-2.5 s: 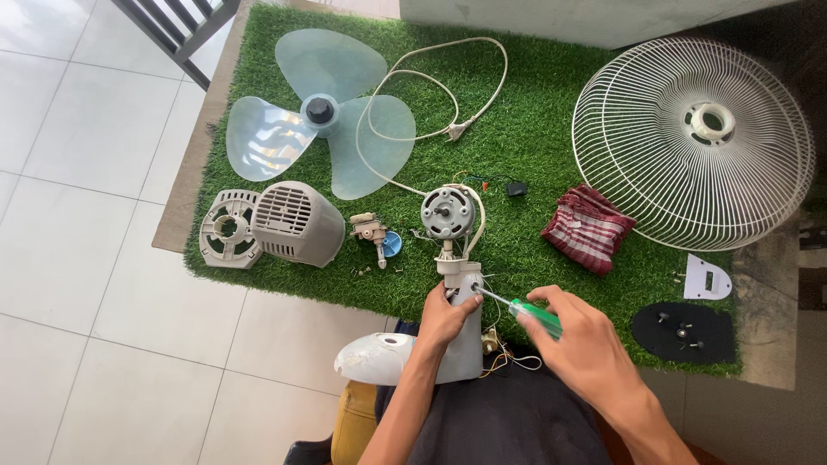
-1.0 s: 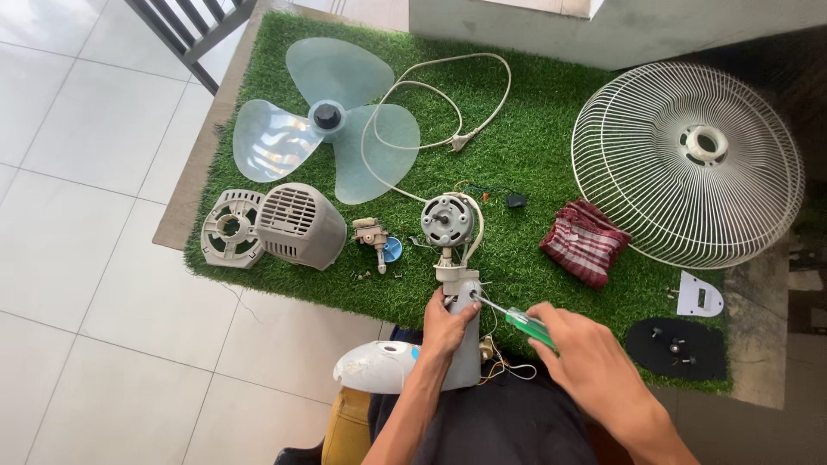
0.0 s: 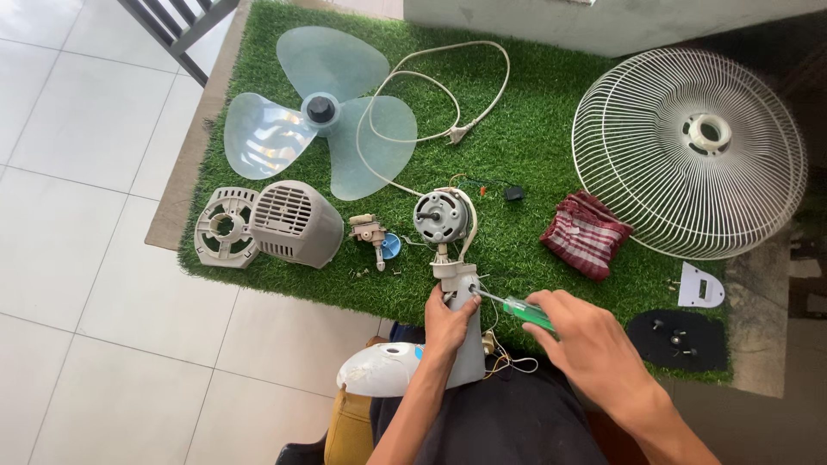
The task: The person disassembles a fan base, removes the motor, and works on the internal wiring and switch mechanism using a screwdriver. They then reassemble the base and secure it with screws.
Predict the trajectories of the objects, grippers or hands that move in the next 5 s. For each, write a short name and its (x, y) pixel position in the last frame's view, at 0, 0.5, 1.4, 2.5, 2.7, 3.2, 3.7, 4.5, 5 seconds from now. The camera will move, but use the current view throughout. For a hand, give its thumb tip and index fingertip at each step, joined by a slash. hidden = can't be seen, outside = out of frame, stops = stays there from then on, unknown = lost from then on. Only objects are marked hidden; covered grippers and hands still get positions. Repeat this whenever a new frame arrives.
right hand: (521, 325)/(529, 300) (526, 323)/(545, 319) (526, 317)/(532, 295) (531, 305)/(546, 302) (525, 316)/(531, 293) (529, 311)/(537, 292) (528, 328)/(530, 299) (525, 325)/(526, 297) (525, 324)/(531, 302)

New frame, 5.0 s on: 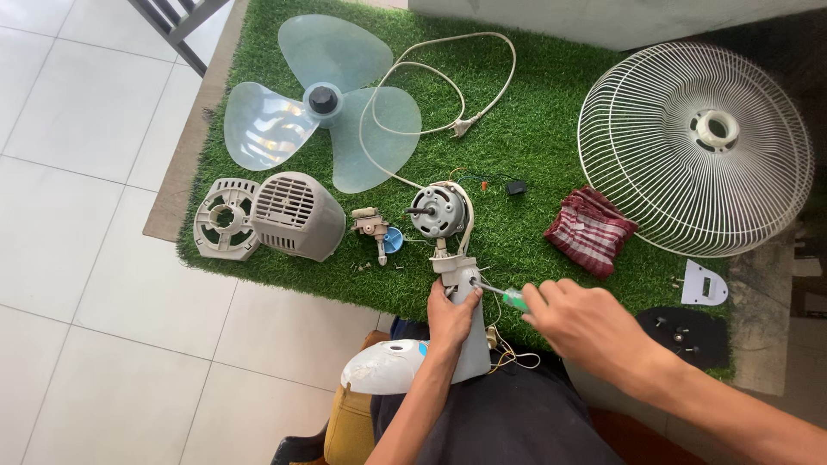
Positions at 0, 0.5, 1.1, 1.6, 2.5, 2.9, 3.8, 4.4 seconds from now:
green-handled screwdriver: (516, 298) (520, 290) (515, 293) (521, 303) (555, 272) (553, 274) (569, 276) (569, 276)
white fan base with motor: (463, 332) (462, 334) (461, 330) (462, 330) (461, 332) (465, 335) (474, 353) (471, 346)
left hand: (479, 291)/(462, 278) (479, 292)/(456, 279) (478, 288)/(459, 276) (477, 289)/(462, 277) (474, 296)/(425, 262) (477, 293)/(423, 258) (507, 340)/(469, 277) (496, 322)/(462, 267)
right hand: (529, 320)/(536, 297) (529, 299)/(536, 297) (526, 310)/(526, 287) (531, 324)/(537, 297) (564, 325)/(571, 290) (559, 323)/(570, 292) (540, 270)/(517, 256) (536, 254)/(518, 246)

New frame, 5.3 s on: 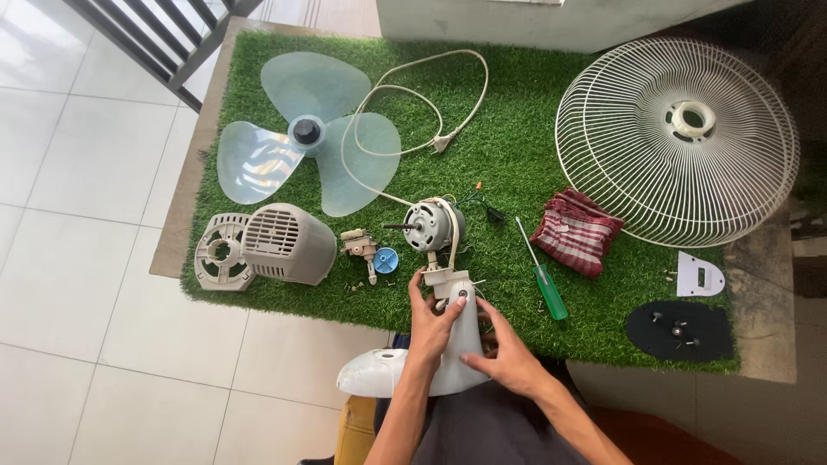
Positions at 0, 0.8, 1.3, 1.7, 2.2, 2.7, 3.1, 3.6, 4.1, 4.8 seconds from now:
white fan base with motor: (455, 341) (439, 281) (486, 243) (476, 220) (471, 208) (469, 205) (444, 198) (406, 213) (425, 206) (459, 183)
yellow switch with wires and pull cord: hidden (453, 363) (461, 373) (490, 356) (471, 348) (501, 343) (528, 320) (551, 315) (585, 293) (547, 311)
left hand: (463, 301)/(423, 269) (387, 291)/(366, 253) (459, 244)/(433, 189) (445, 212)/(417, 165) (442, 199)/(416, 153) (443, 199)/(415, 153) (413, 188)/(401, 153) (365, 205)/(360, 154) (397, 198)/(382, 150) (440, 175)/(403, 138)
right hand: (461, 360)/(476, 299) (490, 293)/(451, 290) (519, 290)/(465, 307) (517, 355)/(483, 325) (483, 384)/(492, 337) (509, 361)/(511, 323) (535, 341)/(533, 305) (567, 336)/(561, 300) (614, 301)/(593, 275) (594, 318)/(558, 278)

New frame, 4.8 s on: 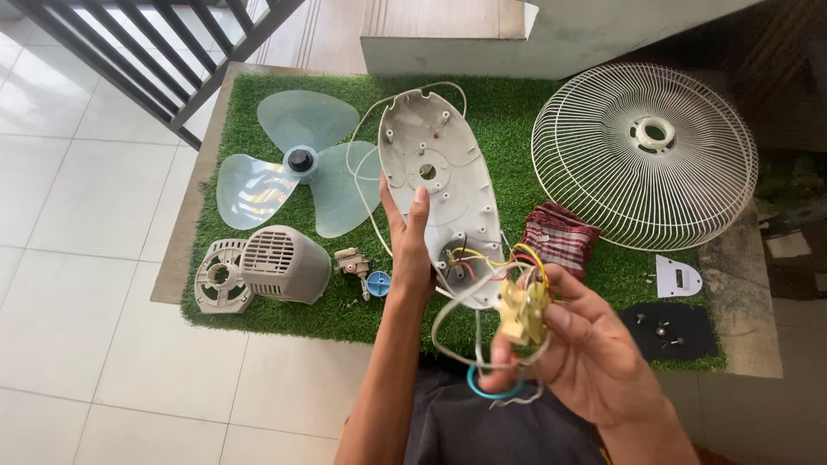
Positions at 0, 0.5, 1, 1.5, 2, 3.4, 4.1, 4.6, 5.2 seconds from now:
white fan base with motor: (442, 201) (451, 196) (462, 195) (454, 191) (452, 192) (486, 237) stops
yellow switch with wires and pull cord: (523, 310) (518, 174) (512, 171) (553, 164) (506, 149) (475, 160) (463, 169) (477, 189) (475, 184)
left hand: (424, 194)/(391, 165) (439, 198)/(411, 161) (453, 230)/(417, 180) (429, 215)/(410, 173) (428, 220)/(409, 178) (491, 258)/(441, 188) (493, 249)/(449, 186) stops
right hand: (559, 307)/(527, 274) (543, 196)/(537, 157) (534, 186)/(523, 151) (589, 163)/(558, 174) (543, 154)/(512, 149) (485, 184)/(485, 142) (499, 226)/(486, 163) (490, 205)/(476, 181) (502, 189)/(493, 176)

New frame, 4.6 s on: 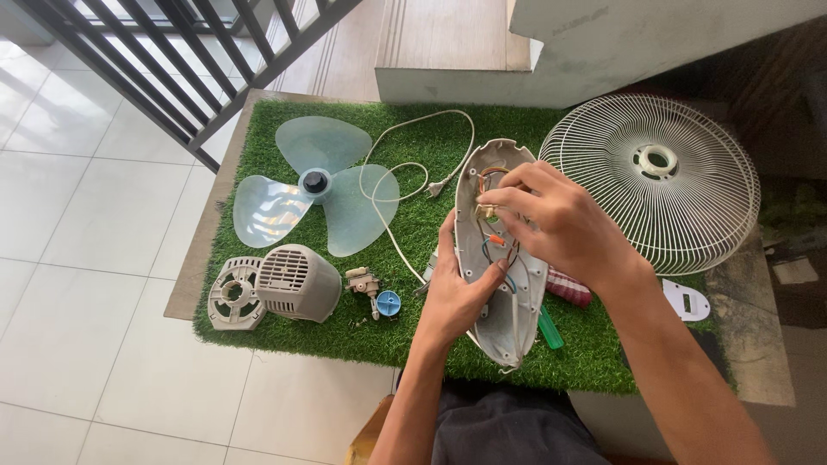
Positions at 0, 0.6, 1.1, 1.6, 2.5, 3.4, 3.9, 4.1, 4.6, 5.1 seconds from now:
yellow switch with wires and pull cord: (487, 207) (485, 202) (488, 201) (485, 200) (556, 221) (521, 240) (520, 245) (516, 249) (497, 267) (504, 273)
left hand: (504, 264)/(465, 205) (502, 265)/(464, 207) (504, 263)/(466, 205) (504, 265)/(464, 205) (506, 245)/(486, 217) (497, 259)/(488, 251) (421, 173)/(424, 168) (396, 74)/(395, 75) (416, 97)/(420, 101) (435, 218)/(434, 199)
right hand: (499, 222)/(486, 199) (510, 207)/(502, 194) (490, 260)/(496, 226) (480, 206)/(496, 184) (556, 240)/(550, 194) (521, 258)/(532, 212) (516, 257)/(521, 219) (518, 264)/(528, 219) (492, 284)/(500, 250) (505, 287)/(507, 258)

